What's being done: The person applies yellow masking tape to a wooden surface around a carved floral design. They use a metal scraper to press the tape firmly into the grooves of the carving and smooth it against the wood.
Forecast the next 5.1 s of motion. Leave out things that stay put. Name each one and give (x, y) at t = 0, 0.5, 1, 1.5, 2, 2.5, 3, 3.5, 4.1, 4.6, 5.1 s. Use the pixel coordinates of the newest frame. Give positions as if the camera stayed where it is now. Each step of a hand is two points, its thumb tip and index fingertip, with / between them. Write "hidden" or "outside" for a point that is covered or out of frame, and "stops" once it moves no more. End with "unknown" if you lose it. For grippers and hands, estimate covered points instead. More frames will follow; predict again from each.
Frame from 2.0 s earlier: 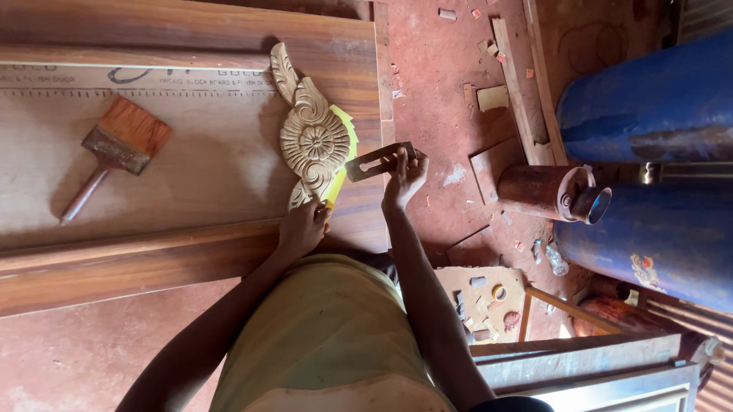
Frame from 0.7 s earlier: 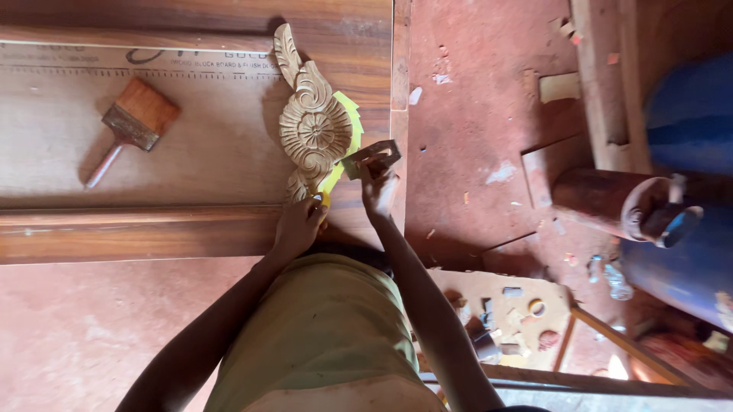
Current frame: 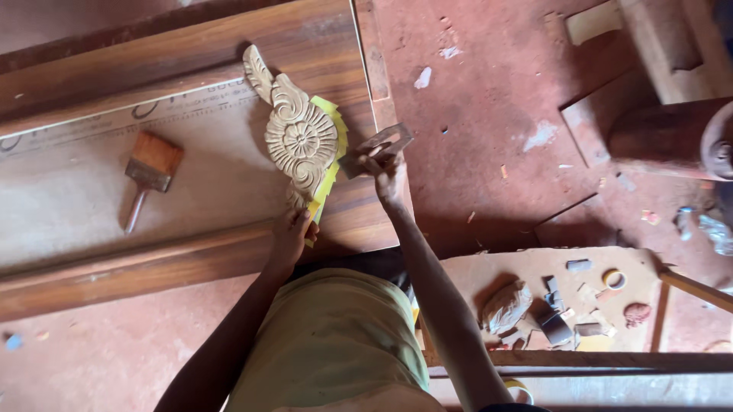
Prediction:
yellow masking tape roll: (309, 214) (307, 214) (307, 169) (267, 196) (276, 221) (287, 205) (284, 199) (273, 204) stops
slotted metal scraper blade: (376, 150) (368, 154) (368, 154) (362, 209) stops
left hand: (308, 212)/(315, 220) (311, 213)/(315, 220) (302, 159)/(310, 182) (260, 197)/(269, 205) (269, 220)/(277, 230) (289, 208)/(285, 202) (290, 200)/(287, 197) (290, 203)/(287, 200) (296, 206)/(290, 202) stops
right hand: (366, 160)/(376, 154) (354, 162)/(356, 165) (348, 163)/(355, 162) (354, 214)/(358, 221) (330, 186)/(328, 186) (339, 173)/(341, 169) (334, 166)/(353, 164) (331, 167)/(348, 164) (329, 167)/(342, 167) stops

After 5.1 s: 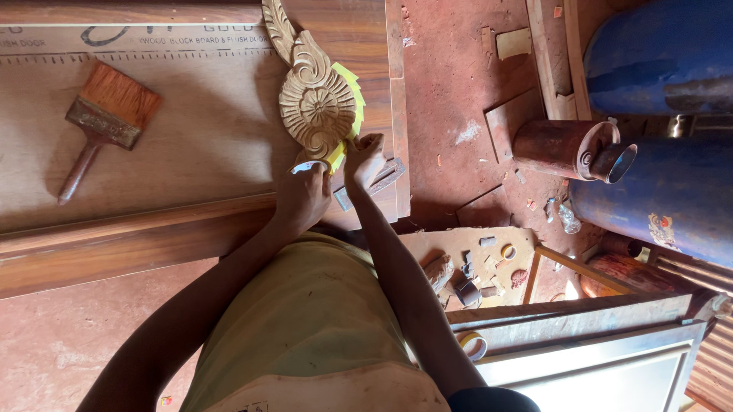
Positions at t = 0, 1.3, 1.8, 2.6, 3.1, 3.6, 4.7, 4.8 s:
yellow masking tape roll: (310, 173) (313, 175) (312, 175) (313, 176) (316, 176) (321, 177) (338, 154) (319, 167)
slotted metal scraper blade: (371, 184) (371, 184) (368, 183) (383, 144) (383, 138) (382, 140) (375, 157) (384, 148)
left hand: (332, 177)/(324, 173) (335, 179)/(325, 178) (336, 181)/(325, 180) (337, 185)/(326, 183) (341, 186)/(330, 181) (344, 185)/(332, 187) (325, 150)/(336, 154) (307, 163)/(318, 164)
right hand: (345, 138)/(363, 143) (351, 138)/(362, 141) (390, 161)/(412, 162) (407, 135)/(413, 134) (375, 142)/(391, 134) (377, 141)/(389, 133) (375, 159)/(381, 152) (380, 153)/(385, 147)

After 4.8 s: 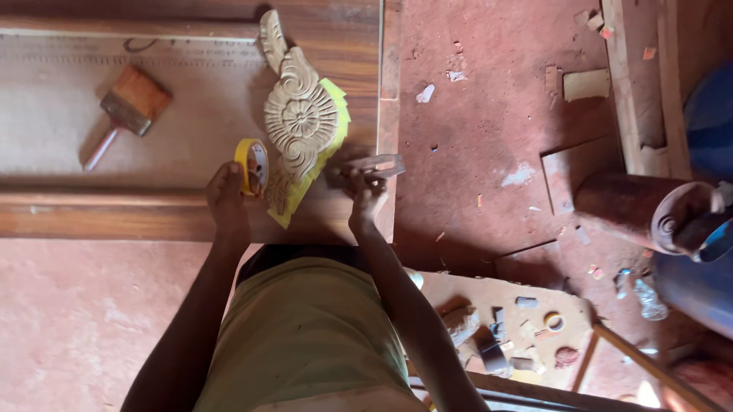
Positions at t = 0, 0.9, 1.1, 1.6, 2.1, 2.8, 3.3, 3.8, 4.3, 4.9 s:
yellow masking tape roll: (252, 168) (241, 161) (275, 168) (377, 175) (369, 190) (385, 140) (346, 137) stops
slotted metal scraper blade: (365, 169) (344, 183) (339, 185) stops
left hand: (236, 162)/(253, 166) (234, 163)/(248, 167) (270, 180)/(280, 186) (386, 203)/(380, 187) (389, 210)/(369, 185) (378, 123)/(396, 137) (347, 123)/(355, 138) stops
right hand: (354, 173)/(365, 168) (343, 186)/(354, 175) (337, 188)/(348, 190) (386, 120)/(371, 136) (385, 131)/(381, 131) (322, 42)/(323, 41) (309, 42)/(310, 23) (307, 45)/(310, 25) (306, 46)/(310, 27) (306, 46)/(311, 31)

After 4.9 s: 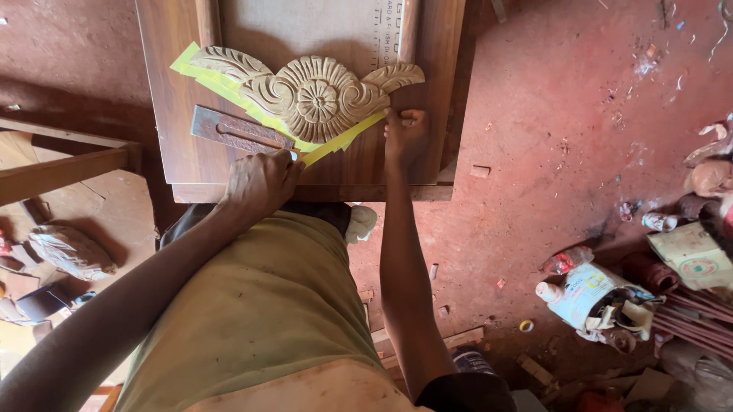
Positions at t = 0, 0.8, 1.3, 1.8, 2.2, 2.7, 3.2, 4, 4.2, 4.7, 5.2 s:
yellow masking tape roll: (286, 162) (298, 176) (294, 188) (286, 179) (284, 174) (287, 174) (303, 176) (314, 155) (312, 161) (332, 171) (339, 194)
slotted metal scraper blade: (240, 133) (240, 133) (231, 134) (401, 111) (428, 134) (416, 125) (414, 124) (422, 140) (418, 134) (415, 143) (414, 144)
left hand: (301, 164)/(286, 169) (307, 181)/(298, 180) (313, 205)/(315, 188) (300, 196)/(295, 188) (298, 188)/(289, 187) (300, 189)/(292, 190) (309, 183)/(301, 196) (309, 154)/(314, 175) (304, 163)/(309, 182) (328, 179)/(330, 193) (334, 215)/(336, 217)
right hand: (387, 108)/(401, 114) (346, 105)/(353, 103) (236, 140)/(246, 116) (411, 131)/(411, 107) (444, 125)/(443, 125) (427, 118)/(430, 116) (400, 123)/(397, 118) (411, 136)/(409, 132) (406, 128)/(405, 125) (405, 133)/(402, 136) (374, 155)/(358, 163)

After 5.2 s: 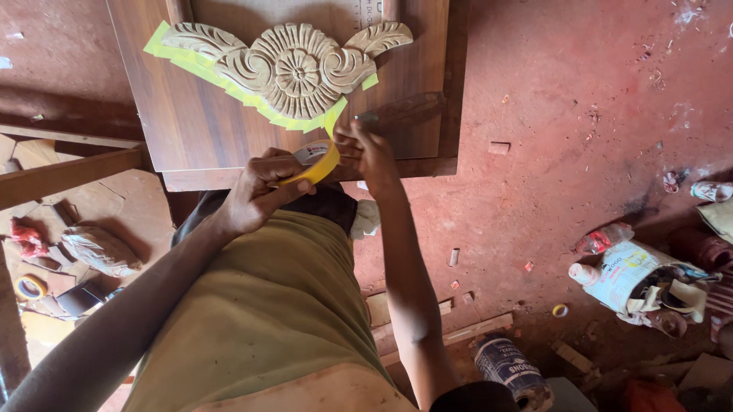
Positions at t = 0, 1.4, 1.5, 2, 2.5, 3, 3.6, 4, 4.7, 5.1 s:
yellow masking tape roll: (312, 164) (277, 163) (280, 164) (282, 165) (282, 164) (282, 167) (285, 165) (286, 163) (292, 156) (280, 101)
slotted metal scraper blade: (400, 113) (400, 113) (400, 113) (400, 113) (400, 113) (400, 113) (401, 116) (400, 98) (389, 88) (410, 114)
left hand: (307, 187)/(311, 189) (285, 164)/(281, 165) (289, 166)/(282, 168) (292, 167)/(284, 172) (291, 166)/(282, 174) (292, 167)/(282, 173) (296, 167)/(289, 170) (294, 166)/(287, 170) (295, 157)/(299, 150) (283, 98)/(294, 120)
right hand: (360, 126)/(345, 136) (363, 88)/(368, 91) (363, 87)/(368, 91) (363, 87)/(368, 90) (361, 85)/(372, 91) (357, 88)/(381, 93) (437, 104)/(447, 102) (440, 84)/(450, 83) (366, 99)/(374, 100) (383, 116)/(389, 116)

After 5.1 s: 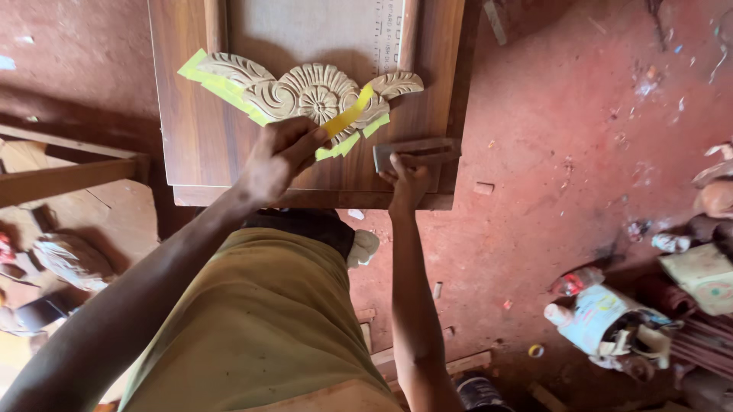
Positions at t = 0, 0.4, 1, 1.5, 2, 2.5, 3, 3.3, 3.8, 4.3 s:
yellow masking tape roll: (315, 136) (326, 173) (311, 158) (292, 133) (286, 133) (284, 133) (284, 139) (287, 138) (293, 143) (296, 151)
slotted metal scraper blade: (417, 153) (414, 156) (414, 156) (414, 156) (414, 156) (414, 156) (414, 156) (414, 156) (421, 167) (397, 150)
left hand: (320, 134)/(324, 153) (320, 178)/(315, 190) (319, 167)/(321, 158) (308, 150)/(299, 145) (303, 150)/(298, 145) (303, 151)/(296, 146) (300, 153)/(293, 148) (302, 151)/(297, 144) (308, 154)/(302, 149) (310, 162)/(307, 155)
right hand: (393, 153)/(398, 154) (378, 170)/(371, 172) (375, 144)/(378, 139) (369, 133)/(368, 134) (363, 130)/(382, 131) (362, 128)/(380, 131) (367, 127)/(382, 130) (369, 133)/(385, 134) (454, 155)/(457, 159) (429, 153)/(433, 158)

